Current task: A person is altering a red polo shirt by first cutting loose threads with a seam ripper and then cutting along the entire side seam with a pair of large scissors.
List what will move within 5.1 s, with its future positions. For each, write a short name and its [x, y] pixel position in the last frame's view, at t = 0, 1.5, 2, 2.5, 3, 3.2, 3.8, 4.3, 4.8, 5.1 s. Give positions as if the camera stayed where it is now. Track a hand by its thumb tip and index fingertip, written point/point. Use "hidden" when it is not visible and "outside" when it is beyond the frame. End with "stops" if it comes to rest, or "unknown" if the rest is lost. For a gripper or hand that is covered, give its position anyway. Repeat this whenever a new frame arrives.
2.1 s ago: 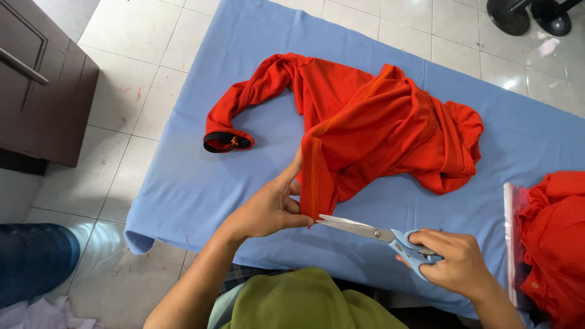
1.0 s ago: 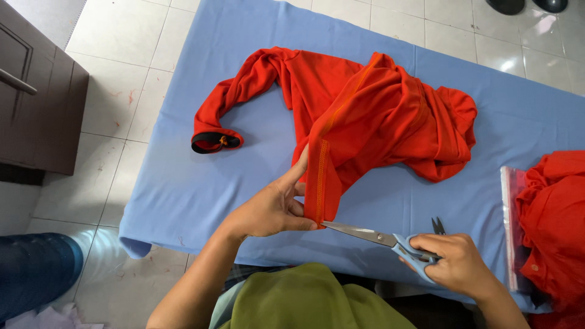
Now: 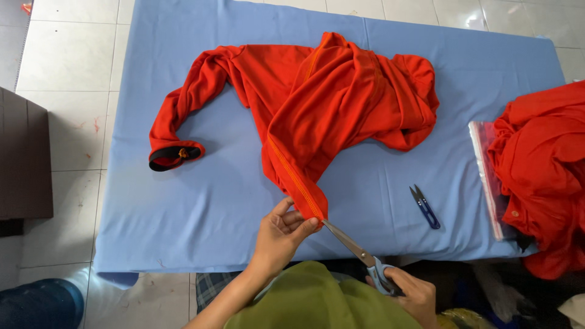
left hand: [318, 225]/[313, 206] [334, 233]/[337, 227] [334, 234]/[338, 233] [335, 236]/[340, 234] [334, 234]/[341, 229] stops
right hand: [368, 282]/[384, 285] [362, 287]/[373, 291] [379, 295]/[374, 290] [370, 292]/[374, 292] [378, 295]/[371, 289] [377, 292]/[372, 290] [371, 292]/[365, 285] [368, 282]/[361, 289] [366, 285]/[363, 290] [365, 285]/[358, 284]

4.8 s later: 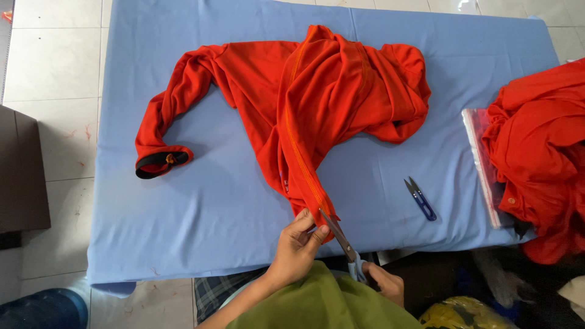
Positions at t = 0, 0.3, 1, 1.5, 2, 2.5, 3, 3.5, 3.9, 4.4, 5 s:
large scissors with light blue handles: [351, 254] [351, 254] [348, 249] [346, 243] [346, 237] [344, 236] [344, 229] [339, 227] [340, 221] [337, 221] [338, 217]
left hand: [328, 230]/[335, 228] [328, 227]/[335, 226] [330, 226]/[332, 232] [325, 210]/[332, 210] [329, 211]/[328, 219] [325, 201]/[329, 209] [326, 204]/[330, 207] [323, 196]/[330, 199] [323, 196]/[330, 195] [322, 191]/[326, 199] [324, 194]/[332, 180]
right hand: [362, 282]/[360, 286] [361, 282]/[355, 281] [353, 275]/[353, 278] [333, 274]/[347, 273] [335, 266]/[349, 269] [330, 268]/[346, 266] [335, 257]/[345, 261] [324, 258]/[344, 262] [331, 250]/[340, 254] [322, 252]/[347, 261] [326, 248]/[341, 254]

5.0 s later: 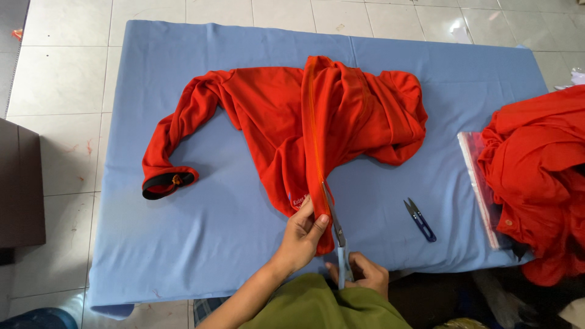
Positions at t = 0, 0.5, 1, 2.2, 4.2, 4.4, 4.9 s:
red long-sleeved polo shirt: [311, 122] [312, 122] [310, 123] [297, 132] [308, 129] [300, 137] [296, 137]
large scissors with light blue handles: [340, 239] [342, 238] [346, 238] [359, 199] [478, 200] [394, 196] [371, 183]
left hand: [328, 219]/[336, 205] [329, 220]/[337, 207] [323, 218]/[325, 194] [235, 191]/[228, 186] [73, 14]/[88, 17] [153, 98]/[153, 95] [234, 121]/[229, 126]
right hand: [328, 271]/[344, 277] [326, 271]/[347, 277] [333, 273]/[345, 276] [340, 237]/[347, 242] [423, 239]/[437, 233] [368, 231]/[379, 232] [346, 218]/[358, 214]

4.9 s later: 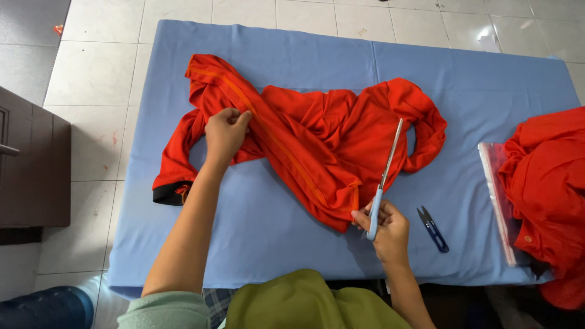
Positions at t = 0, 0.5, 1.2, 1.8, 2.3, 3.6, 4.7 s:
red long-sleeved polo shirt: [309, 137] [304, 139] [296, 142] [291, 139] [286, 149] [284, 154] [288, 151]
large scissors with light blue handles: [381, 186] [349, 200] [337, 177] [299, 208] [328, 250] [330, 255] [326, 273]
left hand: [250, 119]/[246, 123] [201, 121]/[195, 118] [231, 175]/[238, 181] [231, 215]/[226, 189] [251, 238]/[257, 227] [257, 241]/[259, 217] [276, 246]/[283, 238]
right hand: [354, 219]/[367, 216] [325, 236]/[338, 230] [315, 218]/[329, 217] [289, 252]/[303, 248] [320, 287]/[340, 279] [341, 277]/[358, 280] [325, 305]/[336, 303]

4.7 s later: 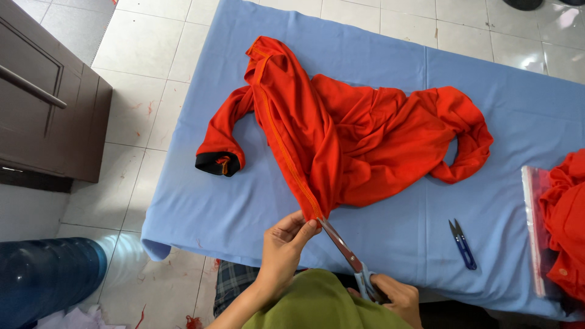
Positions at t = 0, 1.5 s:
right hand: [351, 294]/[363, 294] [366, 289]/[361, 290]

